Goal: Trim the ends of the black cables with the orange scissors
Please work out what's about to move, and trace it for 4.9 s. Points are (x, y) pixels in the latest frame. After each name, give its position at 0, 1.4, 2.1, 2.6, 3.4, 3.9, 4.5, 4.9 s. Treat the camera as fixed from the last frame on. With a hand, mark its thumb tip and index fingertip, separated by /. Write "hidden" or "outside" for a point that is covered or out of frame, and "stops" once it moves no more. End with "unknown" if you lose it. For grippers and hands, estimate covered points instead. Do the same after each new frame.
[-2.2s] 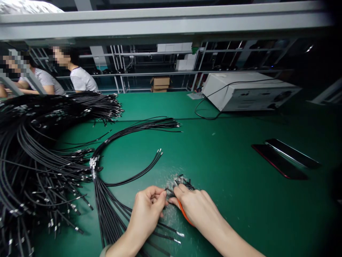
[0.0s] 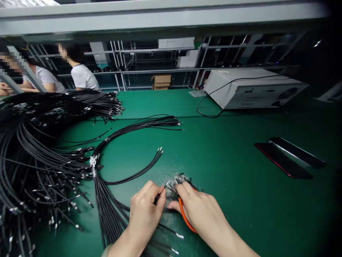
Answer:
orange-handled scissors: (181, 205) (192, 198) (192, 199) (191, 201) (194, 202) (181, 205) (199, 190) (195, 189)
black cable: (159, 194) (163, 196) (168, 192) (168, 190) (159, 196) (158, 196) (163, 223) hidden
left hand: (162, 191)/(164, 195) (167, 197)/(169, 193) (166, 194)/(170, 198) (166, 191)/(169, 199) (167, 194)/(168, 198) (165, 194)/(167, 198) (175, 225)/(177, 228) unknown
right hand: (172, 200)/(179, 196) (175, 185)/(176, 188) (172, 189)/(171, 188) (171, 191)/(172, 191) (180, 188)/(181, 186) (173, 196)/(176, 195) (187, 177)/(187, 180) (183, 176)/(184, 181)

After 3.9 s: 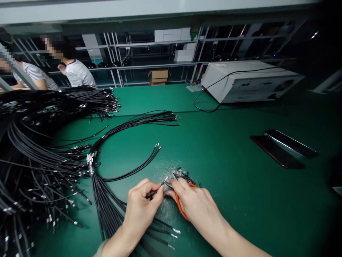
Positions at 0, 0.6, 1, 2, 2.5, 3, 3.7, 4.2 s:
orange-handled scissors: (178, 198) (195, 183) (192, 182) (186, 193) (180, 198) (182, 192) (179, 196) (177, 198)
black cable: (155, 191) (160, 216) hidden hidden hidden hidden hidden hidden
black cable: (135, 173) (135, 173) (135, 173) (159, 190) (158, 189) (161, 191) (158, 181) (159, 185)
left hand: (162, 188)/(164, 192) (172, 217)/(174, 220) unknown
right hand: (170, 190)/(173, 188) (184, 170)/(184, 174) (180, 170)/(181, 175) (167, 182)/(170, 185) (169, 185)/(171, 190) (167, 180)/(172, 187) (168, 194)/(171, 181) (170, 192)/(172, 188)

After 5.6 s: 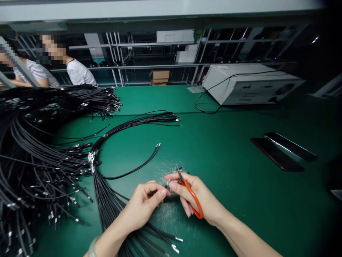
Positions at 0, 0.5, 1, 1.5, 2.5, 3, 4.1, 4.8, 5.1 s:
orange-handled scissors: (189, 191) (190, 193) (191, 193) (195, 191) (184, 193) (178, 196) (176, 197) (185, 194) (186, 193)
black cable: (165, 187) (165, 190) (166, 192) (162, 193) (165, 186) (160, 180) (163, 184) stops
left hand: (167, 190)/(169, 197) (165, 187)/(167, 199) (167, 191)/(169, 201) (166, 192)/(169, 195) (167, 185)/(166, 188) (163, 181)/(163, 184) (166, 185)/(165, 187) stops
right hand: (171, 182)/(170, 182) (171, 188)/(169, 188) (172, 191)/(170, 191) (176, 181)/(171, 175) (176, 191)/(165, 188) (168, 192)/(174, 187) (171, 189)/(175, 191) (169, 181)/(167, 184) (169, 181)/(169, 185)

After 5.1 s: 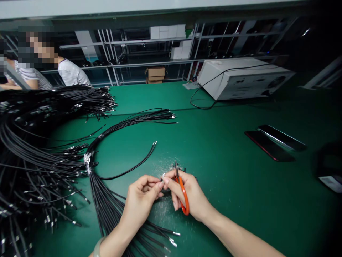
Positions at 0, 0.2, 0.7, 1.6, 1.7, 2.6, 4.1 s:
orange-handled scissors: (182, 188) (182, 188) (185, 187) (173, 189) (173, 189) (185, 186) (175, 191)
black cable: (160, 180) (160, 181) (161, 180) (160, 181) (160, 181) (154, 188) (152, 186)
right hand: (164, 178)/(165, 182) (165, 179)/(165, 182) (170, 176)/(169, 180) (166, 182)/(171, 184) (167, 182)/(172, 184) (168, 175)/(166, 179) (166, 182)/(171, 184)

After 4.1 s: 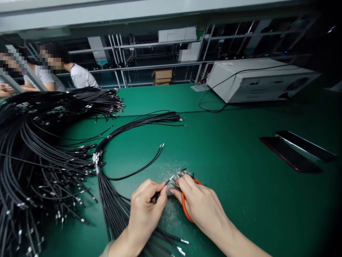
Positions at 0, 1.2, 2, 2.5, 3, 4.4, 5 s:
orange-handled scissors: (183, 197) (197, 189) (199, 180) (195, 192) (191, 192) (191, 198) (180, 197)
black cable: (160, 191) (162, 202) hidden hidden hidden hidden hidden
black cable: (139, 171) (139, 171) (143, 172) (168, 187) (167, 194) (167, 185) (165, 184)
left hand: (165, 191)/(168, 189) (173, 204)/(176, 210) (138, 168)/(138, 170) (168, 190)/(174, 187) (169, 195)/(174, 193) (168, 188)/(169, 195) (168, 184)/(167, 191)
right hand: (174, 188)/(179, 190) (185, 177)/(186, 180) (187, 170)/(187, 170) (177, 178)/(178, 186) (174, 181)/(177, 188) (178, 189)/(178, 189) (170, 193)/(177, 192)

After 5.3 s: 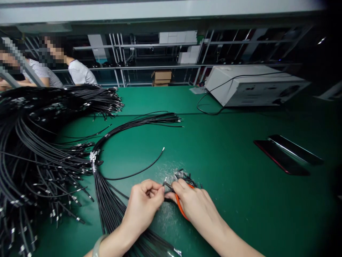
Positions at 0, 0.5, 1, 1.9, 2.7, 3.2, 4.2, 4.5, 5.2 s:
orange-handled scissors: (177, 197) (185, 201) (191, 197) (192, 191) (186, 196) (175, 196) (188, 196) stops
black cable: (163, 185) (166, 186) (167, 194) (162, 190) (161, 179) (162, 182) (165, 184) stops
left hand: (166, 187)/(165, 191) (168, 188)/(167, 191) (169, 194)/(170, 202) (165, 190)/(166, 193) (162, 181)/(163, 186) (165, 184)/(164, 187) (167, 187)/(168, 188) stops
right hand: (170, 192)/(176, 194) (171, 191)/(178, 198) (171, 192)/(171, 193) (174, 180)/(173, 184) (174, 185)/(177, 182) (167, 191)/(171, 186) (172, 181)/(169, 183) (171, 179)/(168, 181) (170, 184)/(169, 184)

